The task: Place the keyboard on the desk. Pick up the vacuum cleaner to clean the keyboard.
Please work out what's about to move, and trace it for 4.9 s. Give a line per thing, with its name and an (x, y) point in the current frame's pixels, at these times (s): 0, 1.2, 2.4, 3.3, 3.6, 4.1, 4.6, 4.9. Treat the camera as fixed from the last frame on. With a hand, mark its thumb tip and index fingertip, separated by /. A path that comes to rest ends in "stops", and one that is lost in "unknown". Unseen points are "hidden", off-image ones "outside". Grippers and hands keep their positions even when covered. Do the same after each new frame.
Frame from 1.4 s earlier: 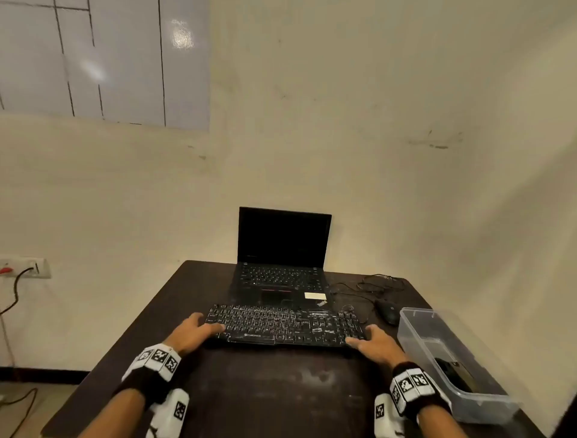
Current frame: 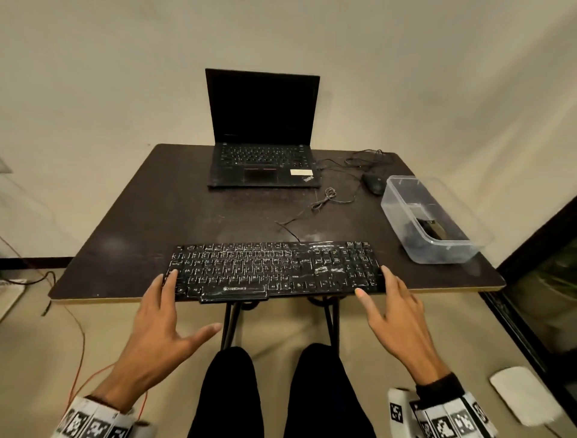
black external keyboard: (274, 270) (272, 272) (270, 271) (243, 269) (231, 269) stops
small black handheld vacuum cleaner: (435, 230) (435, 230) (450, 226) (362, 233) (365, 223) (365, 243) stops
left hand: (216, 326)/(173, 268) (324, 306)/(306, 236) (314, 300)/(297, 235) (284, 300)/(273, 233) (272, 301)/(263, 233) (273, 300)/(263, 235) (280, 299)/(263, 235) (281, 298)/(263, 235)
right hand: (360, 291)/(383, 266) (451, 226)/(448, 219) (442, 238)/(440, 218) (347, 228)/(357, 219) (343, 230)/(371, 208) (350, 257)/(369, 224) (351, 254)/(357, 249) (353, 253)/(360, 247)

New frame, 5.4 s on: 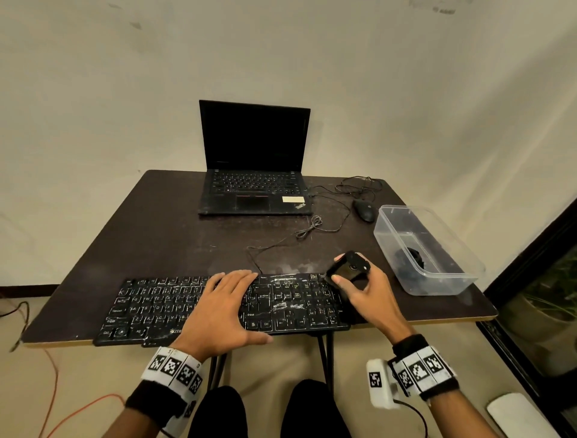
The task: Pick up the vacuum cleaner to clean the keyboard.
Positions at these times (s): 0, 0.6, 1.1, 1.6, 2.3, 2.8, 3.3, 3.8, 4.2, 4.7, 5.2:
small black handheld vacuum cleaner: (348, 271) (339, 263) (337, 265) (339, 259) (329, 257) (320, 258) (313, 268) (322, 259) (328, 262) (341, 259) (343, 264)
right hand: (335, 278)/(336, 265) (329, 273)/(331, 257) (327, 276)/(327, 261) (326, 272)/(328, 259) (316, 269)/(319, 255) (309, 271)/(312, 258) (303, 281)/(302, 263) (313, 271)/(314, 255) (318, 275)/(321, 264) (327, 272)/(331, 259) (331, 278)/(333, 264)

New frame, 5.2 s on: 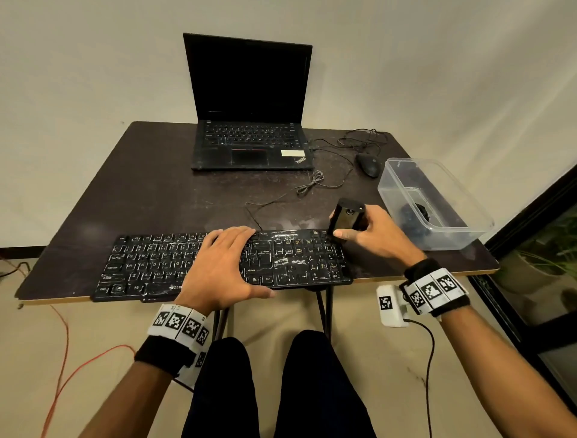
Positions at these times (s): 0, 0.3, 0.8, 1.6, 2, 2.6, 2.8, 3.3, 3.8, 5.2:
small black handheld vacuum cleaner: (347, 219) (347, 223) (340, 223) (352, 229) (343, 230) (336, 224) (341, 215) (333, 212) (326, 210) (305, 218)
right hand: (334, 233)/(336, 219) (335, 239)/(333, 225) (328, 238)/(326, 224) (342, 245)/(337, 230) (333, 246)/(329, 231) (325, 240)/(324, 225) (328, 233)/(328, 219) (321, 229)/(322, 215) (314, 226)/(315, 210) (297, 234)/(291, 218)

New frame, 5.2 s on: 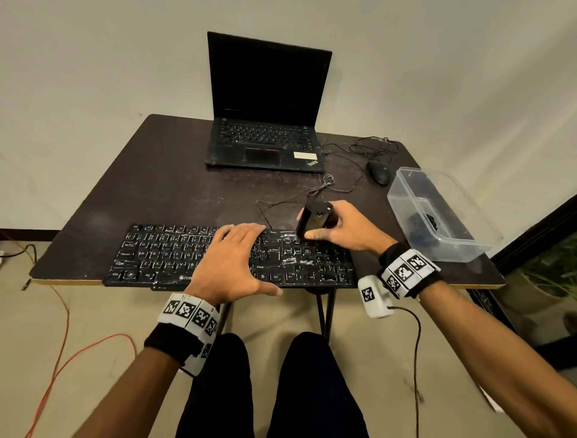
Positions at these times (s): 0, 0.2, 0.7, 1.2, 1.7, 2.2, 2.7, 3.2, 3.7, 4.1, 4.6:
small black handheld vacuum cleaner: (316, 219) (317, 213) (310, 213) (299, 214) (290, 212) (283, 209) (300, 212) (295, 214) (308, 213) stops
right hand: (306, 234)/(301, 219) (307, 227)/(303, 211) (300, 228)/(295, 212) (288, 230)/(287, 213) (280, 228)/(278, 211) (270, 227)/(272, 209) (287, 228)/(289, 211) (283, 230)/(289, 214) (296, 225)/(306, 218) (292, 225)/(299, 219) (295, 224)/(306, 219)

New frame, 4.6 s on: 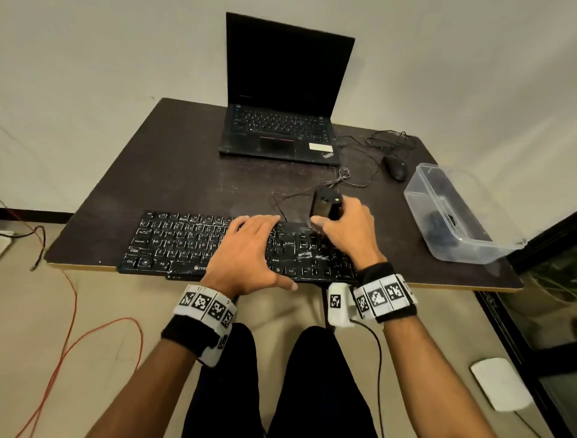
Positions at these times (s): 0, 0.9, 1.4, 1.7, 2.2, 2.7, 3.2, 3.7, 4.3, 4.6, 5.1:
small black handheld vacuum cleaner: (325, 208) (324, 205) (325, 206) (364, 211) (374, 217) (372, 224) (371, 225) (377, 227) (364, 224) (357, 219) (347, 217)
right hand: (312, 219)/(323, 214) (307, 213)/(319, 208) (309, 217)/(320, 212) (349, 222)/(359, 216) (359, 227)/(363, 215) (362, 238)/(358, 223) (364, 239)/(356, 223) (369, 242)/(362, 226) (355, 239)/(348, 225) (346, 235)/(344, 220) (334, 236)/(332, 218)

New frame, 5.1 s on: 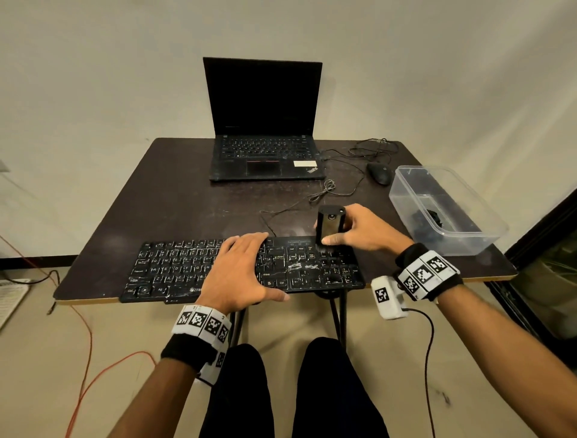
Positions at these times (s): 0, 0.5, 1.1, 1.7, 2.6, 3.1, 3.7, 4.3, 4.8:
small black handheld vacuum cleaner: (330, 225) (350, 226) (359, 232) (358, 236) (361, 235) (363, 239) (366, 260) (371, 268) (358, 269)
right hand: (319, 245)/(317, 229) (341, 242)/(339, 228) (345, 246)/(347, 233) (348, 251)/(344, 237) (349, 254)/(347, 237) (351, 259)/(348, 242) (355, 274)/(354, 257) (355, 279)/(355, 256) (342, 281)/(344, 259)

